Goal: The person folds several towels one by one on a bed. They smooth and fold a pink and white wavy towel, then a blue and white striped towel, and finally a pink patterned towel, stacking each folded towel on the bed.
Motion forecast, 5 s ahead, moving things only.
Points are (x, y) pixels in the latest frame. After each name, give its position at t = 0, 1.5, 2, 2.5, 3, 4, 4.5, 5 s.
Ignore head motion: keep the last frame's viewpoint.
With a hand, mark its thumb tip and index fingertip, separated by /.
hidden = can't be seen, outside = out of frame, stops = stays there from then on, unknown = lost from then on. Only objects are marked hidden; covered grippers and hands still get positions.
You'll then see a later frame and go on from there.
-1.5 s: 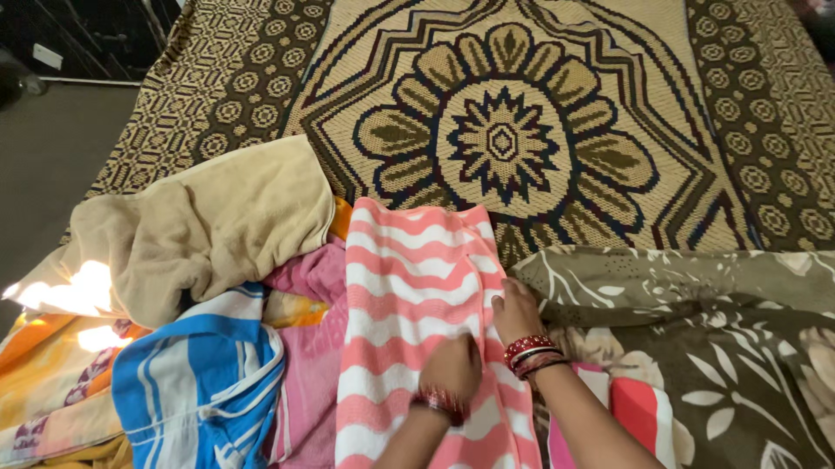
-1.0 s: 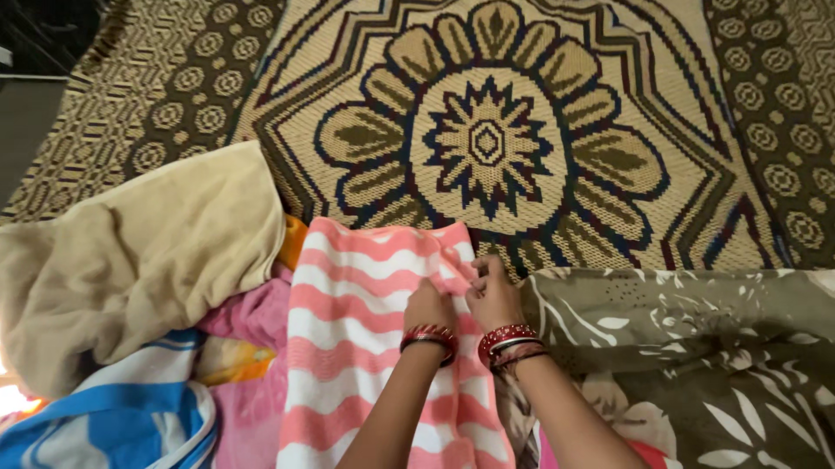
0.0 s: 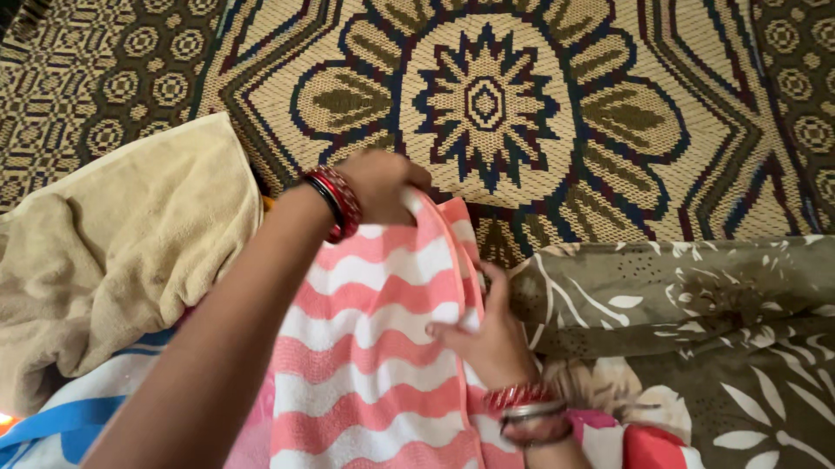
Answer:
pink and white wavy towel: (381, 384) (393, 380) (405, 376) (399, 427) outside outside outside outside
left hand: (403, 222)/(421, 198) (437, 193)/(438, 192) (435, 227)/(452, 184) outside outside outside outside outside
right hand: (436, 330)/(482, 273) (486, 397)/(475, 381) (431, 397)/(458, 347) outside/(495, 456) outside outside outside outside

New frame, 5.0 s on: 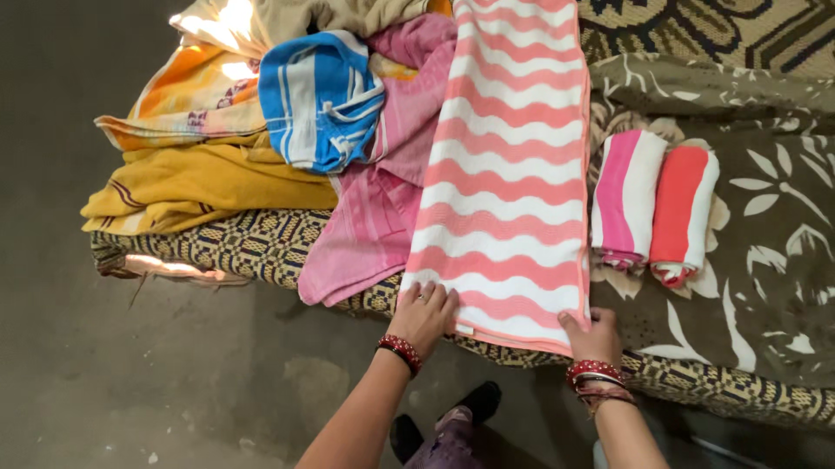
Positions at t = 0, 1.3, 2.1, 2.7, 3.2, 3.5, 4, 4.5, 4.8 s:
pink and white wavy towel: (506, 163) (501, 154) (497, 153) (502, 149) (501, 144) (501, 145) (500, 138) (501, 126) (502, 135)
left hand: (442, 317)/(449, 290) (430, 278)/(426, 270) (447, 293)/(450, 278) (447, 265)/(444, 259) (447, 278)/(455, 250) (443, 286)/(453, 262) (439, 255)/(447, 247) (456, 272)/(466, 231) (463, 249)/(467, 227)
right hand: (561, 314)/(593, 313) (558, 302)/(577, 289) (544, 311)/(541, 285) (553, 283)/(566, 271) (535, 298)/(538, 264) (552, 295)/(544, 266) (536, 261)/(543, 250) (520, 272)/(531, 240) (516, 269)/(527, 235)

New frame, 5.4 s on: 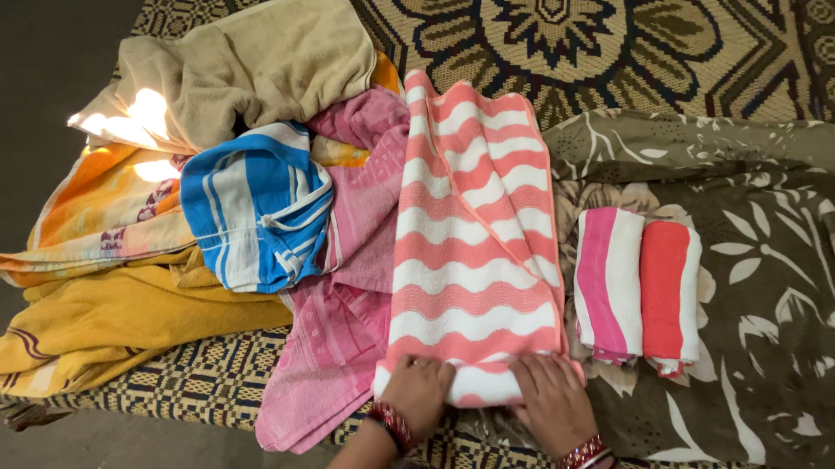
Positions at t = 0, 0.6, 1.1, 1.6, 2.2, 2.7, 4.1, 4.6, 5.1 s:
pink and white wavy towel: (476, 248) (477, 244) (474, 257) (471, 259) (472, 260) (465, 281) (458, 269) stops
left hand: (437, 393)/(446, 371) (438, 381)/(446, 361) (456, 366)/(436, 368) (469, 385)/(470, 348) (454, 371)/(455, 356) (456, 389)/(469, 357) unknown
right hand: (512, 405)/(517, 362) (523, 387)/(533, 361) (523, 376)/(544, 368) (512, 363)/(527, 348) (519, 399)/(513, 349) (529, 363)/(549, 327) (472, 190)/(483, 170) (529, 171)/(549, 170) (531, 247)/(537, 242)

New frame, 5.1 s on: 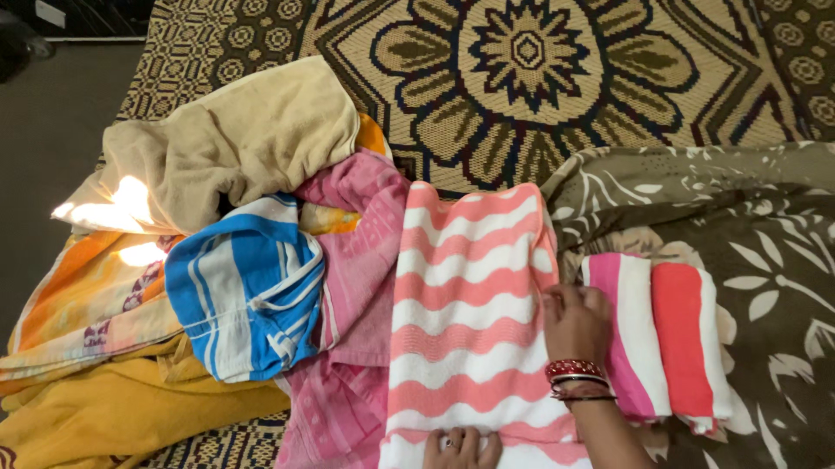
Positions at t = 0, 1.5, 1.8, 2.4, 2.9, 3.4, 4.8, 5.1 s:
pink and white wavy towel: (474, 332) (484, 377) (487, 365) (479, 372) (474, 356) (485, 389) (470, 362) (477, 348)
left hand: (483, 445)/(485, 433) outside/(494, 448) outside/(477, 443) outside/(479, 426) (486, 466)/(464, 386) outside/(462, 427) (451, 406)/(465, 356) (450, 355)/(454, 330)
right hand: (547, 302)/(552, 297) outside/(523, 461) outside/(522, 438) outside/(511, 430) (512, 443)/(503, 394) outside/(497, 405) (516, 401)/(499, 347) (501, 408)/(500, 333)

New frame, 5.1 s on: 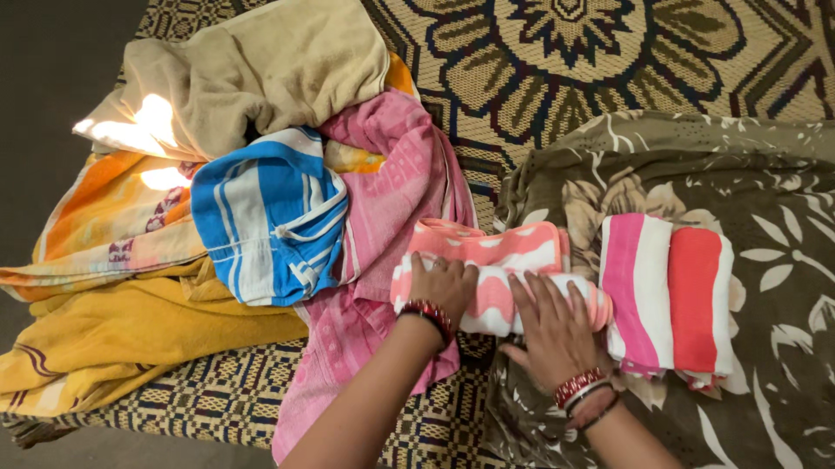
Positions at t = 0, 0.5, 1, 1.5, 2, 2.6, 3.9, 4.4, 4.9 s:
pink and white wavy towel: (489, 284) (473, 267) (495, 280) (682, 320) (698, 312) (682, 297) (720, 264) stops
left hand: (459, 293)/(465, 270) (463, 319)/(446, 305) (491, 274)/(464, 250) (720, 305)/(675, 263) (706, 354)/(685, 344) (690, 376)/(651, 352) (583, 394)/(540, 324) (368, 389)/(323, 333) (297, 291)/(285, 272)
right hand: (504, 344)/(512, 273) (501, 282)/(510, 239) (521, 296)/(521, 273) (719, 354)/(714, 333) (748, 312)/(791, 304) (721, 309)/(769, 317) (597, 354)/(682, 303) (402, 343)/(450, 286) (357, 301)/(362, 263)

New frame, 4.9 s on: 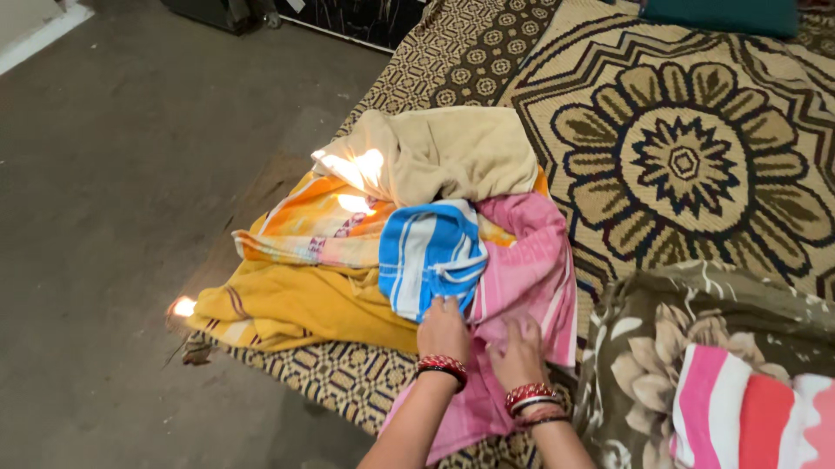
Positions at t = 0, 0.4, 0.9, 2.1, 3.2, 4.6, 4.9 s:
blue and white striped towel: (431, 261) (425, 253) (419, 233) (522, 253) (508, 286) (602, 287) (603, 298)
left hand: (459, 319)/(452, 302) (435, 272)/(433, 261) (475, 247)/(482, 234) (492, 155)/(506, 122) (536, 248)/(527, 224) (572, 226)/(570, 209) (595, 267)/(593, 237)
right hand: (491, 345)/(506, 316) (485, 326)/(490, 302) (469, 278)/(481, 229) (640, 170)/(692, 92) (603, 183)/(608, 167) (666, 241)/(719, 213) (716, 241)/(742, 222)

